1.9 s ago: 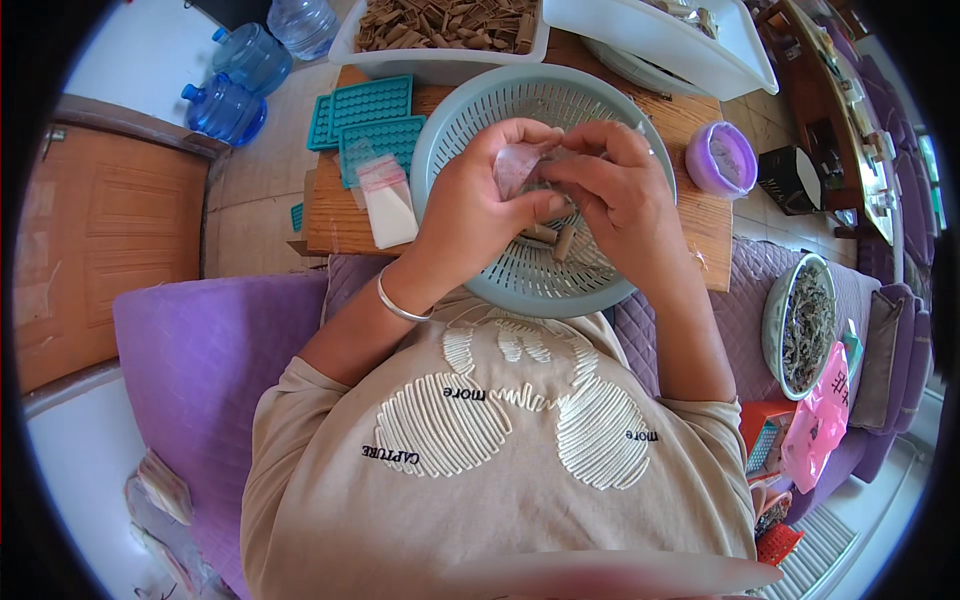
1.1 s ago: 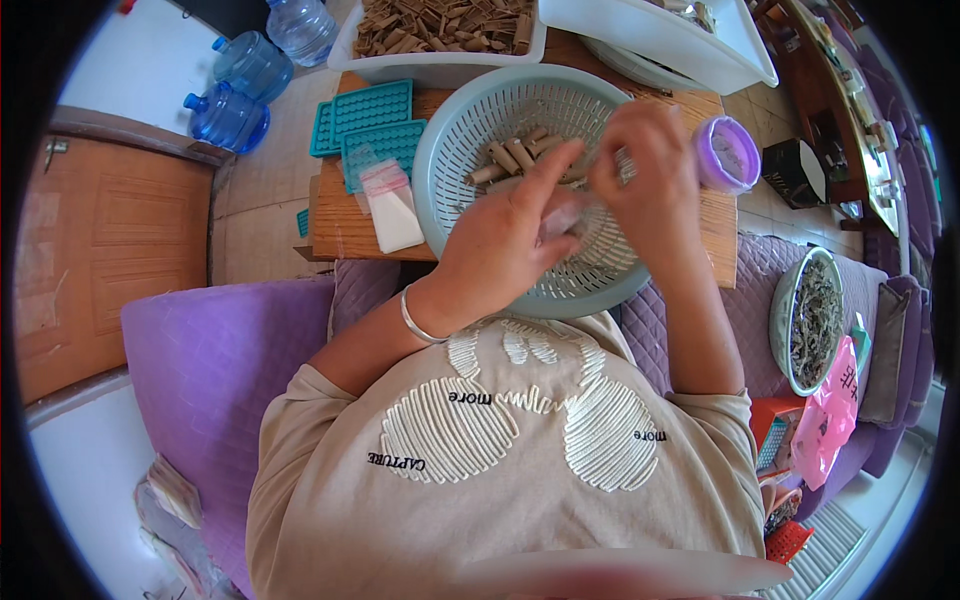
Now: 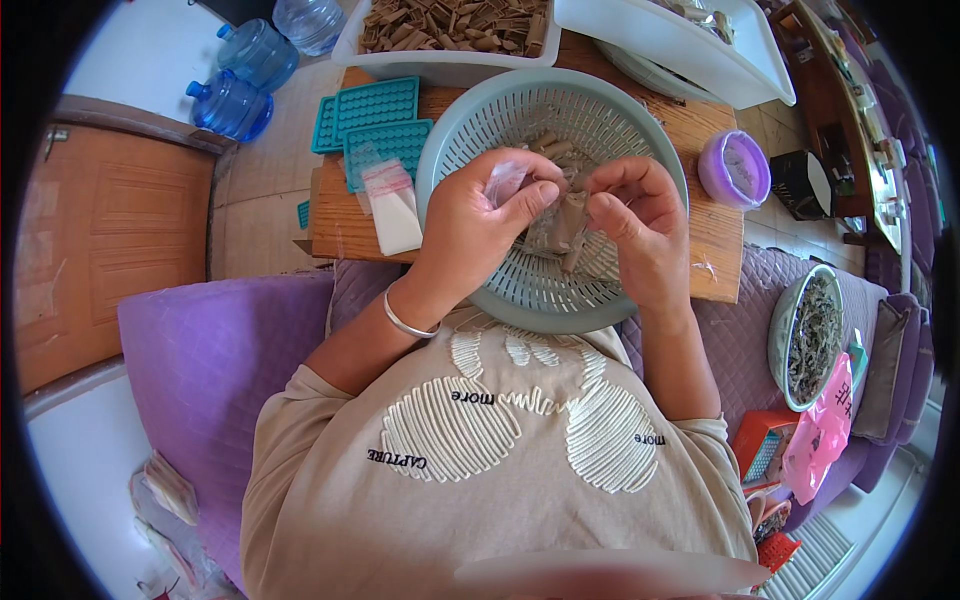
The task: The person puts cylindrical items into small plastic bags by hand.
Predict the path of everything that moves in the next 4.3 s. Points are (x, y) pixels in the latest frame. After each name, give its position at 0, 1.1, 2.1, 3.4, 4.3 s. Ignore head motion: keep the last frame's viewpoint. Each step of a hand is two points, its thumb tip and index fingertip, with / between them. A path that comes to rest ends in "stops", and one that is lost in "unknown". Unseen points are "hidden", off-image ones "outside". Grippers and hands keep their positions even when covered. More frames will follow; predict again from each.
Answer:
small clear plastic bag: (559, 219) (563, 228) (579, 219) hidden hidden
brown paper cylinder with fuse: (567, 220) (566, 226) (585, 227) hidden hidden
bunch of clear zip bags: (504, 181) (497, 191) (506, 195) (484, 213) (472, 206)
small clear plastic bag: hidden hidden hidden (571, 160) (570, 186)
left hand: (552, 192)/(551, 176) (555, 201)/(542, 177) (536, 185)/(550, 188) (511, 174)/(522, 145) (530, 211)/(522, 182)
right hand: (597, 194)/(601, 185) (593, 213)/(602, 195) (628, 181)/(631, 172) (601, 195)/(582, 201) (577, 210)/(610, 167)

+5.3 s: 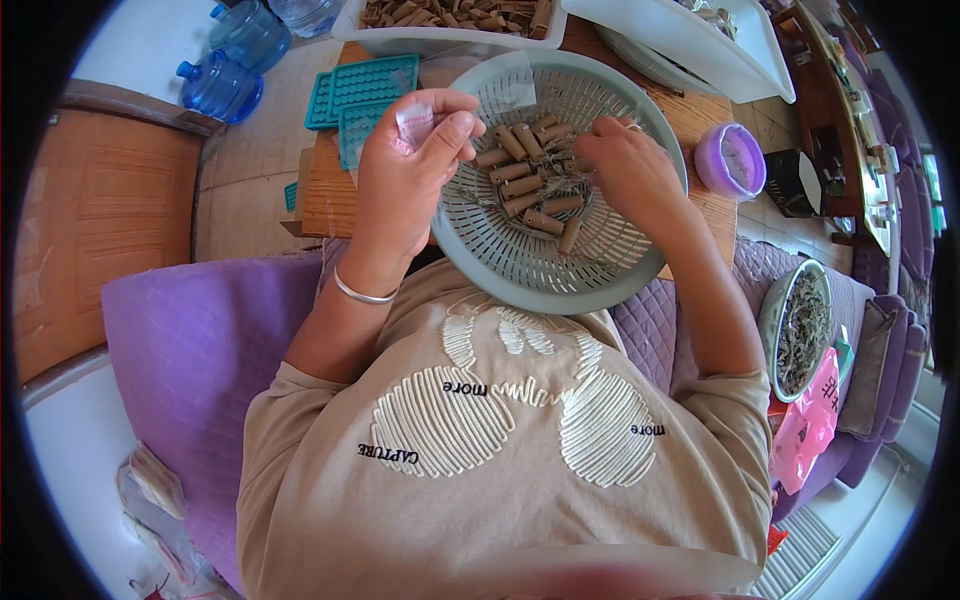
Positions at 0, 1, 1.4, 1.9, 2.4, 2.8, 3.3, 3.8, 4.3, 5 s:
bunch of clear zip bags: (415, 124) (519, 187) (515, 163) (507, 147) (525, 159) (542, 151) (549, 162) (556, 174) (554, 185) (538, 164)
small clear plastic bag: (483, 84) (575, 101) (560, 75) (537, 65) (579, 74) (559, 110) (570, 140) (570, 160) (579, 179) (574, 181)
brown paper cylinder with fuse: hidden (555, 155) (561, 139) (541, 150) (567, 175) (629, 158) (594, 146) (578, 160) (584, 170) (580, 185)
left hand: (470, 119)/(472, 104) (540, 115)/(558, 112) (538, 93)/(552, 84) (585, 174)/(546, 95) (597, 175)/(564, 113) (570, 162)/(549, 139) (560, 184)/(559, 169) (557, 174)/(560, 142) (566, 205)/(581, 142) (575, 206)/(569, 143)
right hand: (601, 165)/(586, 154) (748, 172)/(743, 145) (674, 217)/(708, 161) (623, 173)/(631, 154) (604, 192)/(606, 175) (630, 185)/(647, 170) (612, 174)/(616, 154) (602, 192)/(595, 168) (599, 194)/(600, 159) (608, 176)/(585, 139)

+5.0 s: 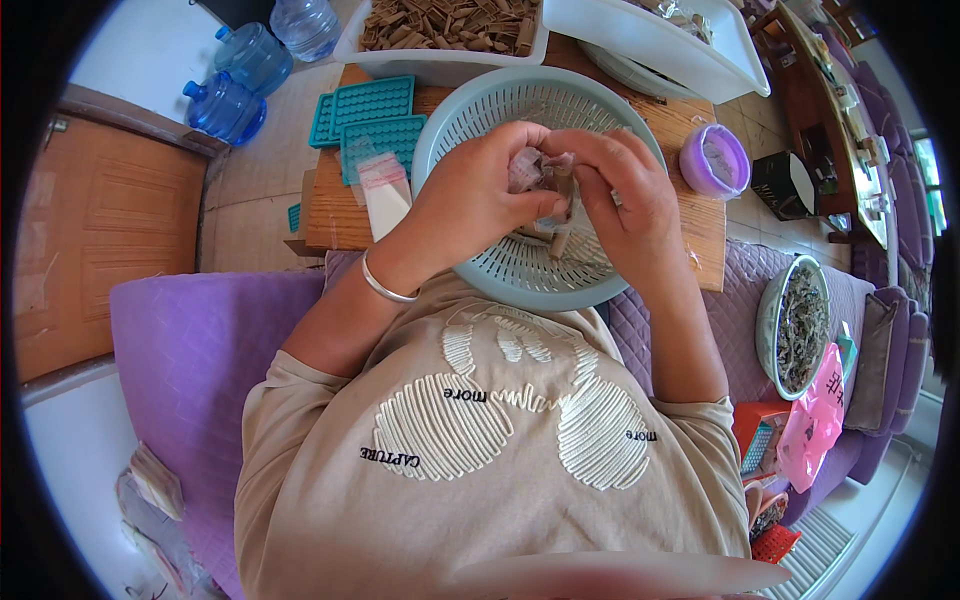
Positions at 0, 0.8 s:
brown paper cylinder with fuse: (562, 186) (576, 205)
right hand: (588, 176)/(563, 141) (591, 179)/(574, 170)

